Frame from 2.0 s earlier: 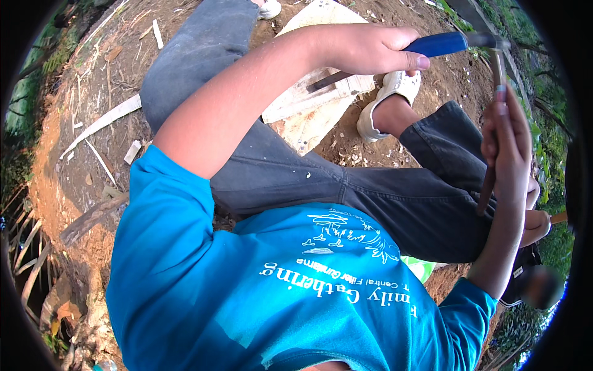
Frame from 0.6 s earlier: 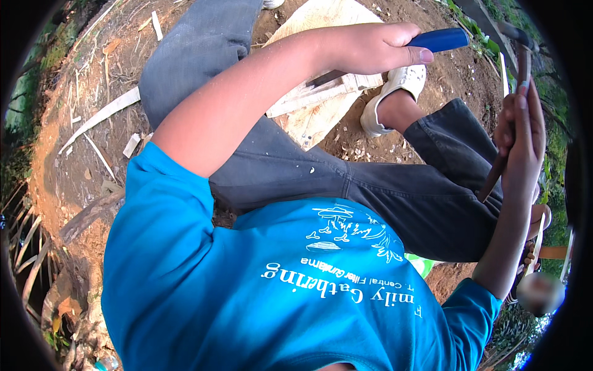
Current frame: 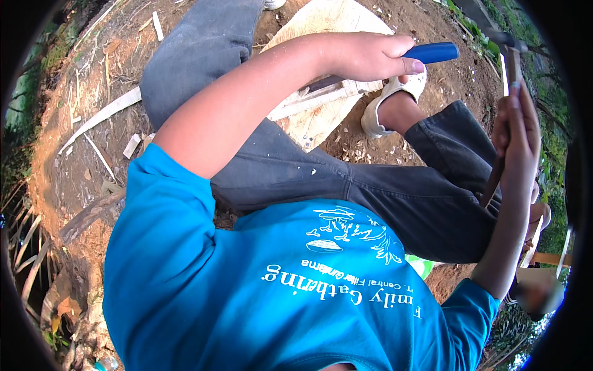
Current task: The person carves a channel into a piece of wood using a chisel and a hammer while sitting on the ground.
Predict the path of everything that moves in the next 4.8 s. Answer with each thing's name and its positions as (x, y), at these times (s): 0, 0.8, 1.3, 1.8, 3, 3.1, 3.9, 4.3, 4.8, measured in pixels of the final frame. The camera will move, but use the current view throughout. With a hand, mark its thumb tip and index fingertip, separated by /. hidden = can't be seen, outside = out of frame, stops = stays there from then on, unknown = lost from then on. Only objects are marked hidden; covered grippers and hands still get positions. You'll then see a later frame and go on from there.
blue-handled chisel: (415, 55) (423, 19) (421, 41) (420, 45) (405, 31) (406, 39) (405, 53) (400, 49) (393, 50)
hammer with wooden handle: (514, 87) (529, 90) (513, 83) (510, 86) (507, 80) (490, 83) (474, 90) (518, 87) (509, 90)
left hand: (428, 70)/(412, 69) (438, 32)/(436, 27) (438, 60)/(422, 53) (434, 65)/(413, 59) (419, 46)/(409, 44) (415, 50)/(405, 49) (412, 64)/(399, 72) (408, 60)/(396, 70) (399, 64)/(391, 73)
right hand: (509, 97)/(502, 77) (526, 100)/(521, 74) (517, 96)/(512, 73) (512, 96)/(508, 73) (513, 93)/(506, 65) (503, 91)/(498, 66) (485, 98)/(479, 67) (518, 97)/(509, 65) (503, 99)/(499, 68)

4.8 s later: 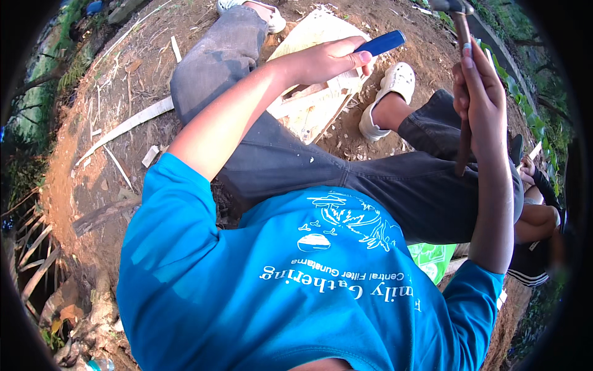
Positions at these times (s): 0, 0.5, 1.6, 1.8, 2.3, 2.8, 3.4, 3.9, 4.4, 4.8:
blue-handled chisel: (366, 49) (365, 55) (215, 66) (217, 66) (214, 79) (198, 133) (227, 91) (235, 92) (197, 95) (203, 115)
hammer with wooden handle: (467, 54) (470, 57) (446, 62) (445, 62) (445, 66) (406, 68) (412, 68) (413, 79) (399, 74) (368, 83)
left hand: (371, 58)/(370, 70) (370, 62)/(370, 68) (230, 56)/(222, 43) (235, 58)/(224, 45) (232, 69)/(216, 60) (197, 117)/(188, 118) (248, 80)/(239, 70) (256, 82)/(245, 69) (202, 79)/(195, 77) (185, 106)/(182, 100)
right hand: (461, 61)/(456, 40) (461, 66)/(456, 46) (450, 77)/(445, 48) (449, 77)/(444, 47) (449, 82)/(445, 51) (408, 76)/(401, 51) (414, 81)/(403, 56) (417, 91)/(406, 51) (400, 85)/(394, 57) (372, 96)/(365, 66)

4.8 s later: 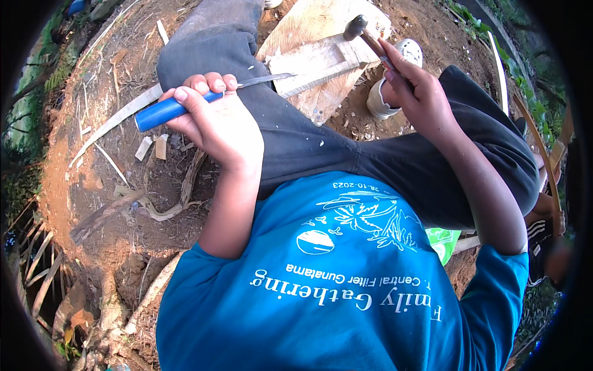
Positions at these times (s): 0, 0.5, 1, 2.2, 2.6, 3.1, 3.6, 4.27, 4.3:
blue-handled chisel: (199, 100) (236, 69) (250, 14) outside outside outside (417, 3) (423, 7) (423, 6)
hammer with wooden handle: (385, 59) (378, 56) (403, 33) (404, 50) (500, 55) (514, 44) (502, 49) (513, 50) (501, 50)
left hand: (177, 92)/(173, 86) (217, 47)/(237, 51) outside/(273, 5) outside outside (455, 13)/(431, 3) (450, 17)/(436, 7) stops
right hand: (390, 74)/(381, 42) (382, 70)/(371, 39) (404, 45)/(397, 28) (412, 68)/(398, 44) (503, 67)/(489, 39) (524, 60)/(512, 26) (504, 64)/(493, 38) (509, 64)/(499, 39) (504, 64)/(493, 40)

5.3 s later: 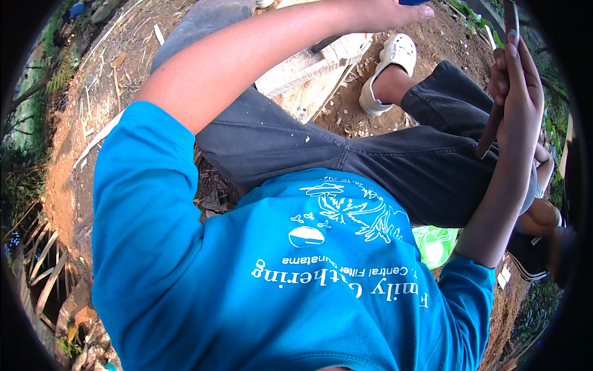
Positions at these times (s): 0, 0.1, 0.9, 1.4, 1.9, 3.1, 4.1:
blue-handled chisel: (406, 3) (402, 2) (411, 5) (409, 8) (410, 10) (310, 44) (382, 5)
hammer with wooden handle: (512, 39) (482, 36) (481, 38) (492, 37) (496, 35) (497, 31) (467, 39)
left hand: (434, 10)/outside (432, 12)/(420, 3) (429, 20)/(417, 10) (426, 25)/(417, 17) (425, 30)/(420, 22) outside (407, 17)/(401, 12)
right hand: (495, 48)/(488, 28) (489, 46)/(480, 27) (492, 45)/(481, 31) (492, 46)/(484, 30) (493, 42)/(484, 27) (498, 48)/(489, 24) (471, 45)/(463, 38)

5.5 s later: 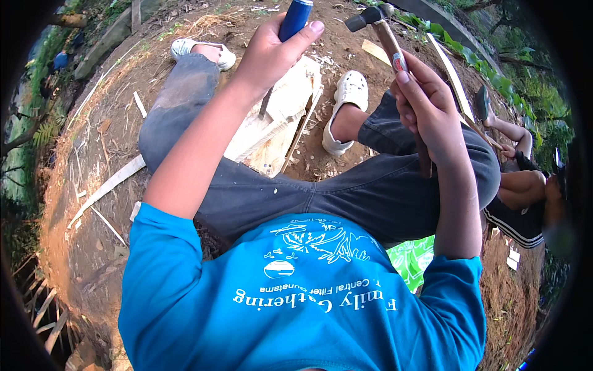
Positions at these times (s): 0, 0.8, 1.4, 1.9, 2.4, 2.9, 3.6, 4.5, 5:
blue-handled chisel: (288, 32) (294, 41) (323, 46) (327, 44) (333, 59) (323, 63) (322, 57) (325, 60) (325, 66)
hammer with wooden handle: (398, 63) (427, 54) (425, 46) (413, 56) (399, 67) (387, 73) (392, 58) (427, 47) (421, 51)
left hand: (321, 30)/(304, 40) (324, 39)/(313, 43) (352, 57)/(340, 51) (349, 49)/(340, 45) (352, 71)/(342, 65) (342, 75)/(332, 65) (345, 67)/(334, 59) (345, 74)/(333, 66) (343, 81)/(332, 73)
right hand: (399, 72)/(392, 50) (429, 65)/(418, 41) (411, 63)/(403, 41) (413, 61)/(405, 46) (398, 73)/(394, 60) (393, 74)/(385, 70) (392, 68)/(384, 55) (423, 53)/(414, 35) (408, 63)/(399, 48)

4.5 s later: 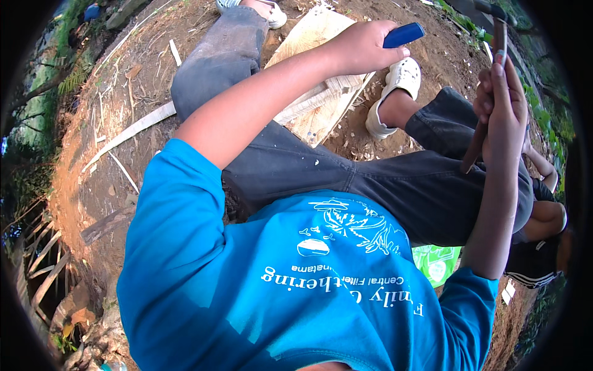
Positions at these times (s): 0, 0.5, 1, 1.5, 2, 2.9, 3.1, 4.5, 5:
blue-handled chisel: (390, 40) (389, 45) (381, 44) (369, 27) (377, 14) (396, 31) (386, 31) (387, 48) (382, 43)
hammer with wooden handle: (499, 59) (491, 61) (486, 62) (474, 62) (494, 57) (527, 62) (489, 51) (454, 75) (480, 62)
left hand: (409, 59)/(396, 47) (407, 65)/(394, 54) (407, 64)/(390, 53) (404, 41)/(393, 22) (405, 18)/(392, 13) (415, 38)/(405, 31) (407, 38)/(398, 33) (402, 60)/(390, 49) (401, 58)/(386, 47)
right hand: (496, 64)/(487, 43) (479, 68)/(470, 50) (484, 69)/(473, 48) (474, 69)/(463, 49) (495, 69)/(484, 41) (520, 72)/(512, 43) (488, 60)/(476, 38) (473, 71)/(466, 56) (469, 69)/(459, 52)

